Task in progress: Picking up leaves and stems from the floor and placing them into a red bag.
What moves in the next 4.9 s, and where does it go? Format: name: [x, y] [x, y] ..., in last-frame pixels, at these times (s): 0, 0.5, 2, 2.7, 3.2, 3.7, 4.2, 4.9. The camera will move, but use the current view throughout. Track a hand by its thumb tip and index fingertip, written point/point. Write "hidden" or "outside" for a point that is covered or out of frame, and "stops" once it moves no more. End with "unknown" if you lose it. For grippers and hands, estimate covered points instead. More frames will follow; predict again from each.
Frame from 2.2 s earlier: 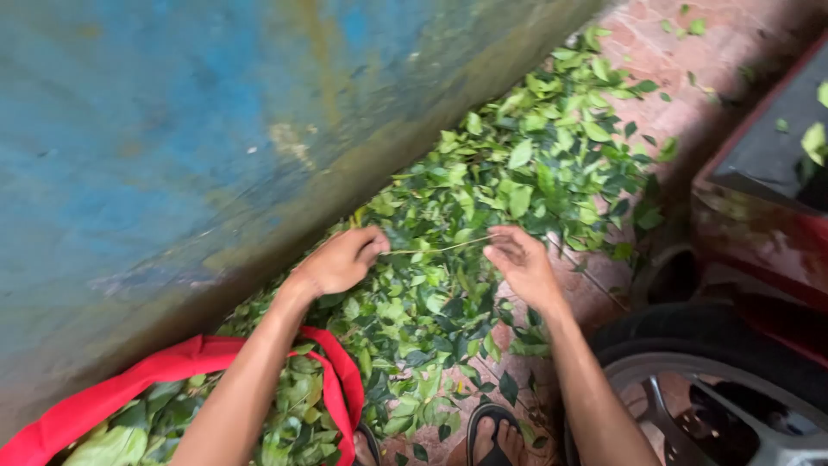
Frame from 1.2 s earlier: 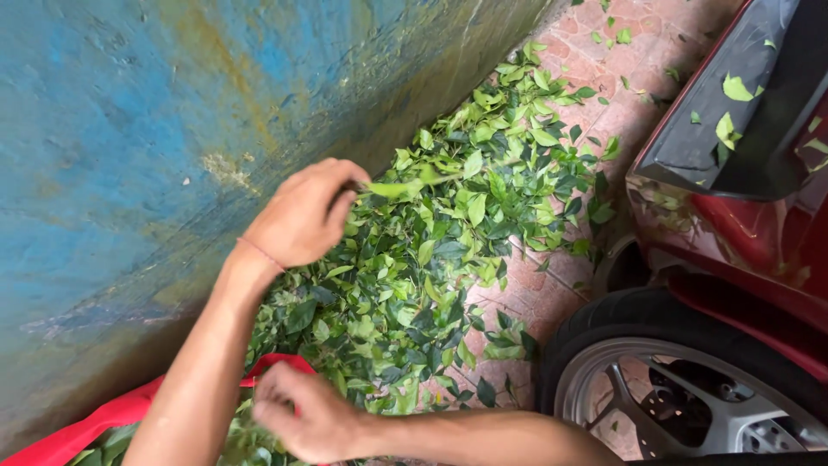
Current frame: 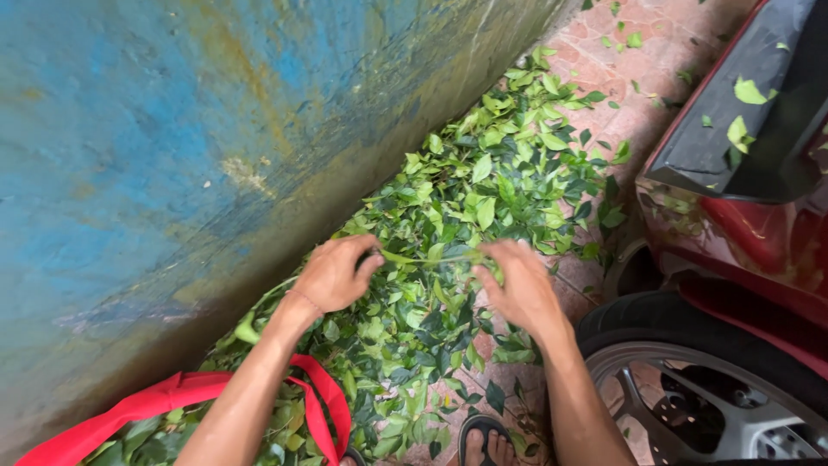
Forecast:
long leafy stem: [395, 259] [421, 268] [446, 281] [449, 287] [441, 266] [449, 266] [436, 278] [418, 265]
left hand: [380, 259]/[376, 253] [407, 269]/[406, 266] [436, 276]/[441, 266] [441, 311]/[445, 295] [421, 286]/[437, 270] [431, 290]/[443, 279] [429, 291]/[430, 284] [425, 269]/[408, 247]
right hand: [478, 269]/[480, 250] [450, 273]/[447, 266] [450, 275]/[451, 266] [467, 259]/[467, 252] [461, 269]/[464, 242] [448, 281]/[450, 249] [456, 277]/[453, 268] [425, 300]/[431, 296]

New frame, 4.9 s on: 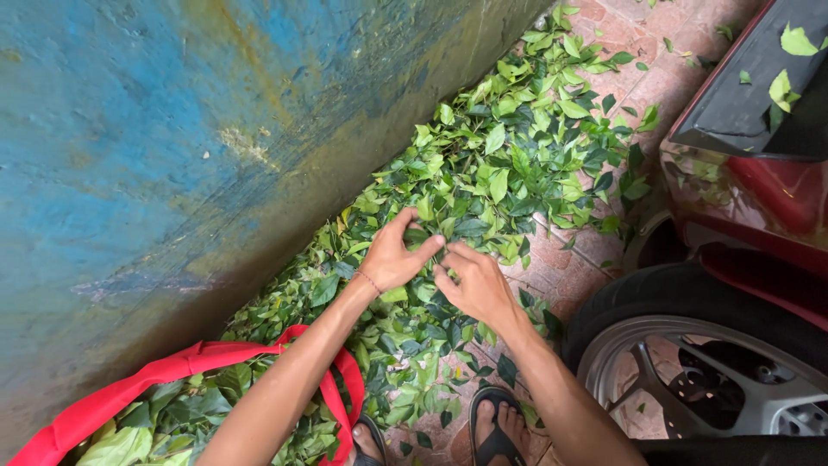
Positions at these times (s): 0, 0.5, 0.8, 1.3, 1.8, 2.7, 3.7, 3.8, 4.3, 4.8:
red fabric bag: [194, 412] [194, 412] [194, 412] [194, 412] [194, 412] [194, 412] [194, 412] [194, 412] [194, 463] [204, 462]
long leafy stem: [433, 236] [437, 241] [440, 234] [432, 236] [369, 211] hidden hidden hidden hidden hidden
sprig with pale green leaves: hidden hidden hidden hidden hidden hidden [555, 223] [547, 207] [459, 250] [203, 371]
left hand: [440, 240]/[423, 217] [446, 248]/[445, 244] [445, 247]/[439, 245] [436, 233]/[412, 234] [370, 195]/[382, 222] [256, 383]/[236, 384] [288, 390]/[280, 380] [291, 388]/[274, 376] [229, 359]/[224, 345] [241, 386]/[234, 368]
right hand: [439, 271]/[445, 268] [430, 280]/[452, 215] [454, 252]/[456, 248] [439, 263]/[440, 251] [427, 283]/[419, 252] [526, 288]/[523, 285] [548, 244]/[560, 243] [549, 232]/[552, 242] [378, 299]/[372, 304] [286, 449]/[289, 437]

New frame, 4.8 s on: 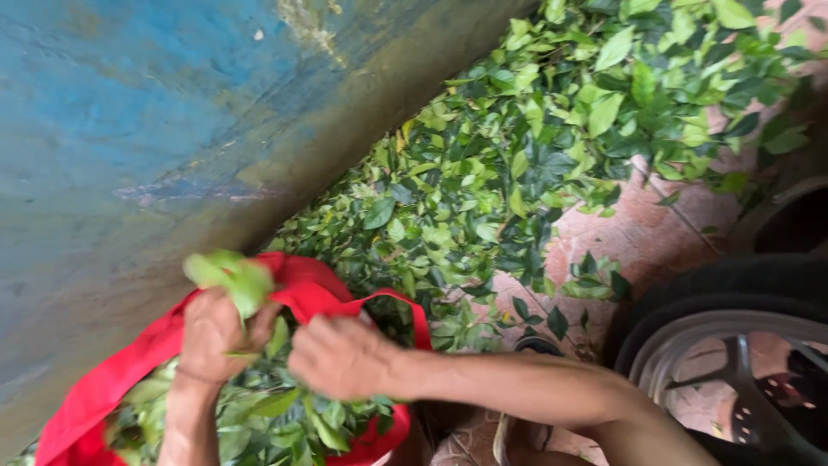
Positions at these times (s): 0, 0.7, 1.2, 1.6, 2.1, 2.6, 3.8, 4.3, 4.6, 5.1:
red fabric bag: [233, 375] [199, 385] [216, 374] [216, 383] [164, 408] [141, 430] outside [71, 451] [53, 423] [87, 403]
pile of green leaves: [524, 155] [524, 155] [524, 155] [524, 155] [524, 155] [524, 155] [524, 155] [452, 151] [481, 145] [535, 113]
left hand: [271, 303]/[265, 282] [356, 357]/[316, 308] [408, 364]/[379, 310] [371, 339]/[370, 314] [306, 289]/[301, 269] [341, 345]/[322, 303] [247, 457]/[222, 397] outside/[154, 424] [240, 406]/[227, 363] [316, 350]/[310, 313]
right hand: [314, 369]/[318, 358] [340, 322]/[346, 318] [382, 310]/[391, 320] [403, 303]/[405, 312] [367, 304]/[379, 312] [355, 307]/[364, 315] [318, 346]/[292, 338] [390, 218]/[387, 200] [331, 214]/[334, 202] [420, 174]/[405, 160]

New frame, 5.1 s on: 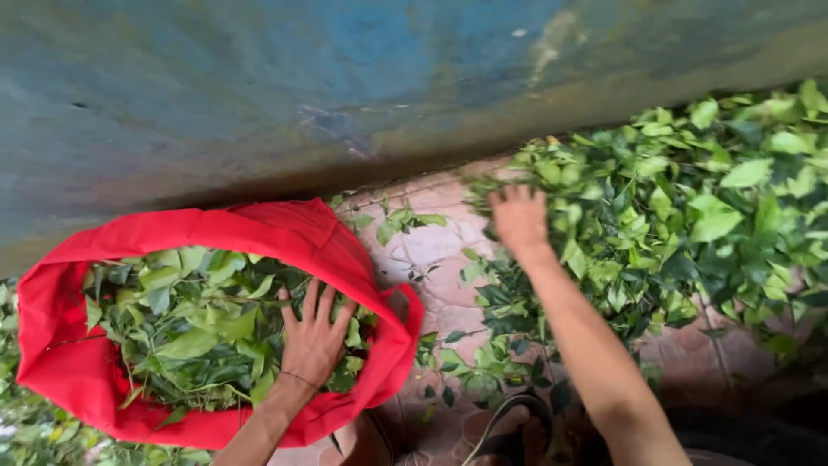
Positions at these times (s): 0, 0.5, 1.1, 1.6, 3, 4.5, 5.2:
red fabric bag: [213, 324] [242, 317] stops
pile of green leaves: [647, 220] [679, 249] stops
sprig with pointed leaves: hidden hidden hidden hidden [682, 255] [655, 203] hidden
left hand: [339, 334]/[352, 297] [375, 292]/[379, 264] [504, 255]/[562, 218] [536, 222]/[558, 208] [560, 231]/[572, 206] [540, 124]/[550, 109] [511, 212]/[513, 193]
right hand: [505, 216]/[495, 197] [616, 215]/[642, 188] [524, 309]/[528, 273] [633, 323]/[660, 298] [684, 294]/[652, 283] [604, 263]/[592, 257] [380, 333]/[388, 318]

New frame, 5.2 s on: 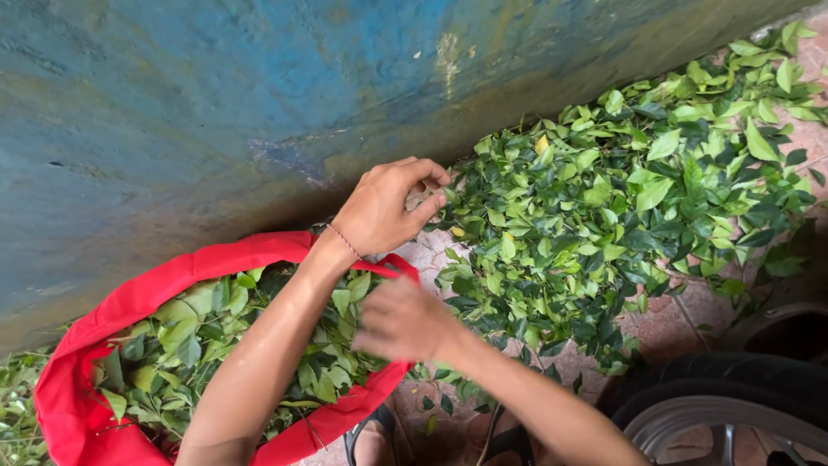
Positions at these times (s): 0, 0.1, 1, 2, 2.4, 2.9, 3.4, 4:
small handful of leaves: hidden hidden [482, 169] [359, 287] [365, 308] [365, 308] [365, 308] hidden
left hand: [441, 199]/[441, 183] [435, 200]/[435, 184] [426, 220]/[426, 202] [387, 189]/[391, 176] [390, 240]/[396, 235] [405, 228]/[408, 231] [295, 326]/[311, 328] [329, 296]/[339, 269]
right hand: [361, 339]/[366, 325] [398, 270]/[399, 265] [471, 193]/[457, 180] [354, 355]/[328, 336] [360, 379]/[345, 364] [475, 265]/[453, 254] [499, 211]/[511, 202] [348, 358]/[345, 354]

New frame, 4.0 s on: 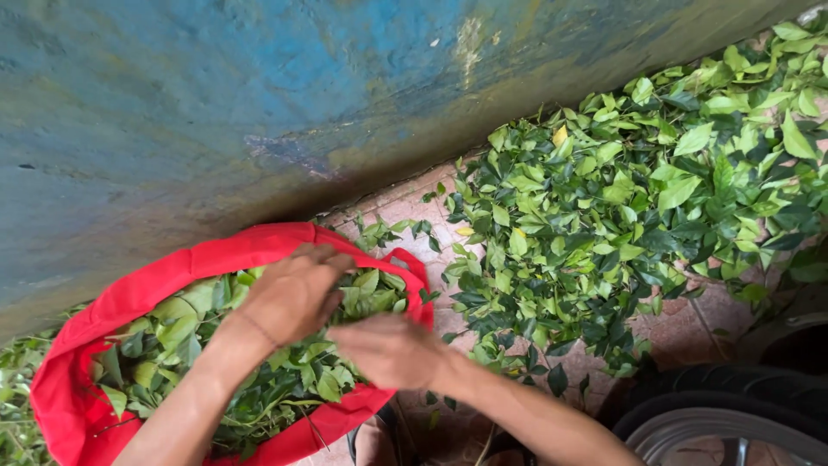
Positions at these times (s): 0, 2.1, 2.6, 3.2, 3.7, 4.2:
bunch of leafy stems: hidden [598, 235] [669, 226] [267, 317] stops
right hand: [353, 357]/[350, 352] [574, 256]/[584, 245] [644, 266]/[610, 231] [336, 364]/[282, 374] [511, 268]/[509, 251] [575, 252]/[565, 243]

